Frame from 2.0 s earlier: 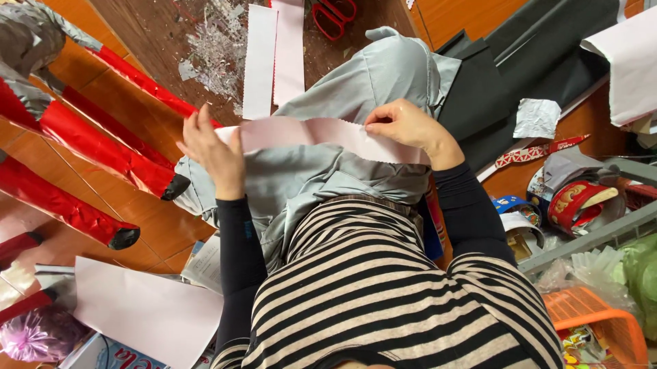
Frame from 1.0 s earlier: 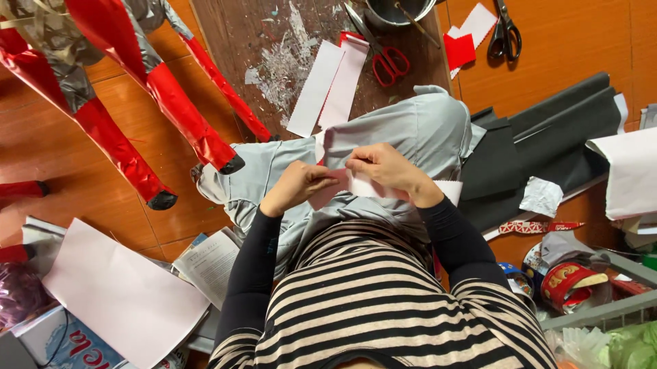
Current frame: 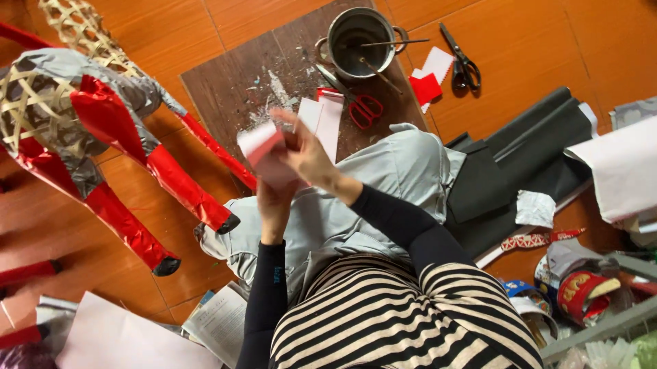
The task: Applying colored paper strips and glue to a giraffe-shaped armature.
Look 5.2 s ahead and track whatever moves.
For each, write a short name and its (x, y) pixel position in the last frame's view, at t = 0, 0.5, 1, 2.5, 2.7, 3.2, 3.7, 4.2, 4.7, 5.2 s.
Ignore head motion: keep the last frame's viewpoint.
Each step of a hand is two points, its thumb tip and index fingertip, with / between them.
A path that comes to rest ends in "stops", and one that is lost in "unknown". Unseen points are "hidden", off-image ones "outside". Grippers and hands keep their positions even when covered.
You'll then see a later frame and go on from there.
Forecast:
long red-and-white paper strip: (265, 149) (287, 149) (291, 146) (264, 159) (260, 151) (258, 149) (286, 162) (294, 174) (279, 186) (220, 215)
long red-and-white paper strip: (271, 160) (288, 151) (296, 146) (296, 181) stops
wooden glue brush: (382, 77) (367, 62) (349, 69) (283, 177) (296, 198) (321, 154) (349, 104) stops
left hand: (295, 184)/(275, 168) (306, 175)/(299, 167) (302, 174)/(294, 171) (297, 185)/(296, 175) (279, 173)/(282, 164) (270, 170)/(276, 158) (287, 168)/(282, 155) (289, 184)/(295, 174) (284, 185)/(290, 169) (196, 229)/(199, 218)
right hand: (275, 153)/(273, 111) (383, 79)/(379, 72) (360, 100)/(353, 95) (330, 183)/(316, 177) (342, 203)/(328, 196) (377, 151)/(371, 141) (310, 175)/(307, 167) (313, 219)/(326, 211) (297, 225)/(292, 218) (227, 224)/(224, 220)

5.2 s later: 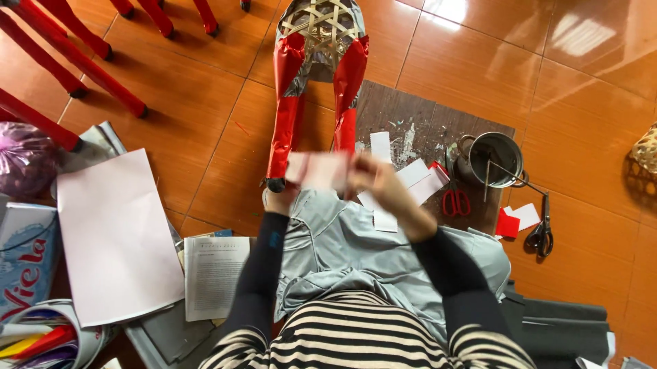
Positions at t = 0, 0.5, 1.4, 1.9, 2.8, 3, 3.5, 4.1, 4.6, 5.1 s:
red paper-covered bamboo giraffe armature: (320, 74) (320, 74) (320, 74) (320, 74) (320, 74) (320, 74) (335, 60) (330, 62) (330, 63) (332, 68)
long red-and-white paper strip: (318, 170) (321, 89) (323, 89) (336, 100) (303, 53) (289, 51) (287, 51) (293, 62) (300, 76) (299, 77)
left hand: (275, 164)/(283, 159) (259, 98)/(262, 92) (291, 88)/(286, 94) (308, 92)/(315, 81) (298, 66)/(294, 56) (287, 62)/(285, 52) (282, 56)/(287, 50) (278, 49)/(287, 56) (278, 46)/(272, 37) (268, 52)/(269, 30)
right hand: (348, 178)/(348, 174) (362, 73)/(356, 71) (358, 81)/(360, 81) (378, 99)/(378, 100) (323, 46)/(313, 51) (324, 94)/(323, 77) (323, 74)/(314, 68) (319, 81)/(308, 83) (317, 82)/(306, 83) (316, 77)/(305, 79)

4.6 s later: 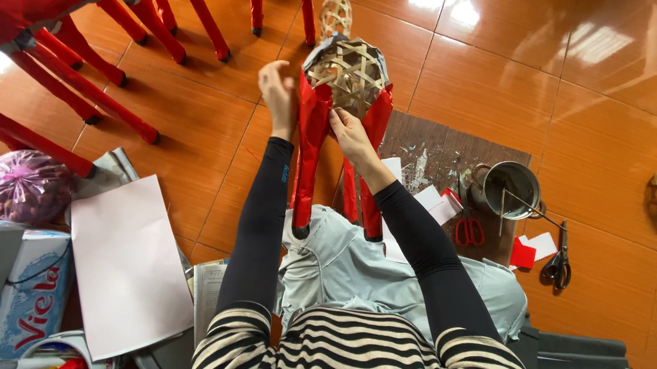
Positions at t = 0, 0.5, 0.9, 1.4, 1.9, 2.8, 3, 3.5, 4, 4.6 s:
red paper-covered bamboo giraffe armature: (346, 100) (348, 106) (350, 111) (359, 126) (349, 134) (332, 107) stops
long red-and-white paper strip: (393, 210) (393, 210) (393, 210) (393, 210) (393, 210) (388, 193) (389, 196) (392, 198) (387, 200) (383, 192)
wooden glue brush: (502, 211) (502, 211) (502, 211) (502, 211) (502, 211) (511, 190) (510, 193) (484, 194) (402, 194) (396, 234)
left hand: (293, 73)/(286, 65) (283, 85)/(284, 61) (315, 202)/(293, 171) (274, 217)/(301, 208) (310, 202)/(328, 202) (392, 234)/(370, 234) (388, 239)/(376, 241) (384, 236)/(385, 229) (388, 242)/(386, 233) (383, 233)/(382, 232)
right hand: (331, 112)/(319, 112) (329, 107)/(318, 107) (335, 107)/(333, 96) (382, 253)/(382, 235) (375, 226)/(382, 193) (490, 207)/(508, 195) (488, 222)/(500, 208) (465, 223)/(460, 218) (419, 212)/(413, 201) (414, 260)/(409, 250)

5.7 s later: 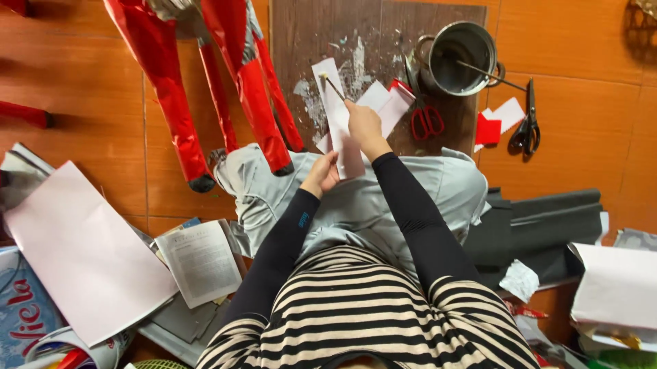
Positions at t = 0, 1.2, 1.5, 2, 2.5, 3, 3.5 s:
red paper-covered bamboo giraffe armature: (195, 46) (195, 46) (195, 46) (215, 44) (243, 47) (233, 65) (233, 65)
long red-and-white paper strip: (338, 119) (363, 134) (373, 149) (413, 142) (346, 125) (317, 122) (276, 108)
wooden glue brush: (335, 88) (466, 117) stops
left hand: (337, 151)/(350, 150) (350, 134)/(355, 138) (343, 149)/(353, 145) (298, 147)/(287, 122) (264, 141)/(309, 131) (261, 113)/(294, 92) (254, 92)/(266, 78)
right hand: (354, 111)/(347, 103) (381, 143)/(383, 135) (389, 148)/(395, 135) (410, 140)/(416, 124) (368, 110)/(363, 96) (346, 117)/(343, 107) (298, 78)/(296, 77)

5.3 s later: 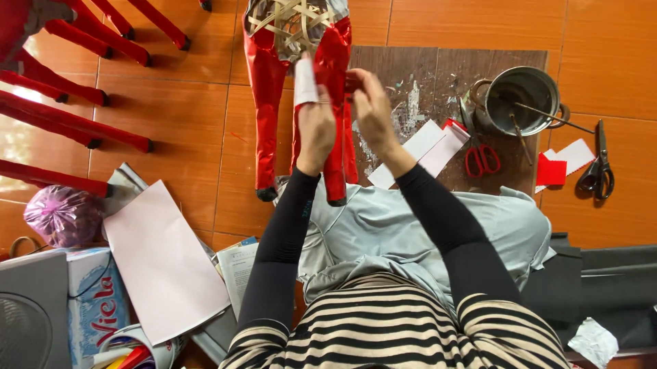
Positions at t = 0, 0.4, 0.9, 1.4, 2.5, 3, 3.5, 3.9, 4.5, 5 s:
red paper-covered bamboo giraffe armature: (298, 56) (293, 63) (301, 66) (296, 65) (299, 57) (293, 72) (300, 93) (297, 94) (297, 67) (316, 42)
long red-and-white paper strip: (307, 84) (331, 79) (330, 70) (326, 72) hidden hidden hidden hidden hidden hidden
left hand: (324, 94)/(327, 108) (338, 104)/(312, 80) (341, 108)/(327, 59) (353, 107)/(318, 62) (361, 152)/(324, 119) (248, 173)/(269, 152) (277, 177)/(291, 165) (276, 179)/(287, 163) (273, 163)/(279, 147) (275, 189)/(302, 172)
right hand: (360, 89)/(348, 76) (329, 107)/(343, 76) (344, 71)/(340, 72) (338, 65)/(335, 66) (318, 40)/outside (352, 98)/(341, 91) (354, 109)/(339, 116) (354, 112)/(340, 125) (353, 110)/(337, 105) (383, 168)/(388, 131)

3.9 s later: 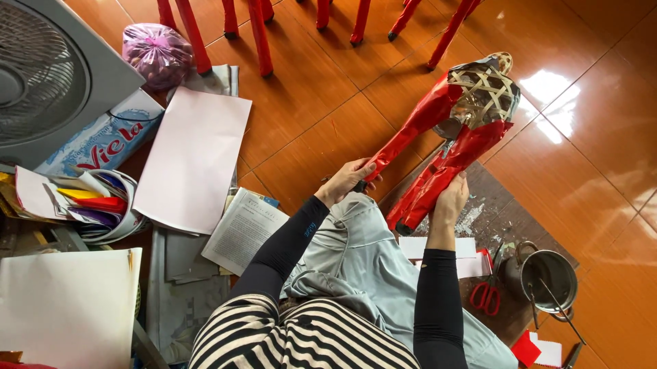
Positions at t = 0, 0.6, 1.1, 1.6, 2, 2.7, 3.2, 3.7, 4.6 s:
red paper-covered bamboo giraffe armature: (464, 123) (489, 108) (525, 105) stops
short white-backed paper strip: (436, 248) (436, 248) (436, 248) (468, 229) (474, 232) (471, 213) (461, 209) (456, 203) (463, 209)
wooden glue brush: (533, 305) (533, 305) (533, 305) (533, 305) (544, 272) (535, 261) (462, 206) (437, 252) (473, 205)
left hand: (372, 162)/(381, 159) (383, 149)/(391, 144) (365, 168)/(385, 175) (422, 227)/(424, 214) (421, 230)/(418, 219) (427, 221)/(431, 222) (429, 225)/(432, 227) (423, 224)/(424, 226) (420, 233)/(427, 223)
right hand: (466, 171)/(447, 169) (472, 169)/(461, 155) (445, 226)/(468, 205) (504, 267)/(509, 255) (532, 298)/(534, 297) (523, 276)/(513, 269) (465, 231)/(465, 222) (445, 284)/(444, 275) (465, 226)/(466, 221)

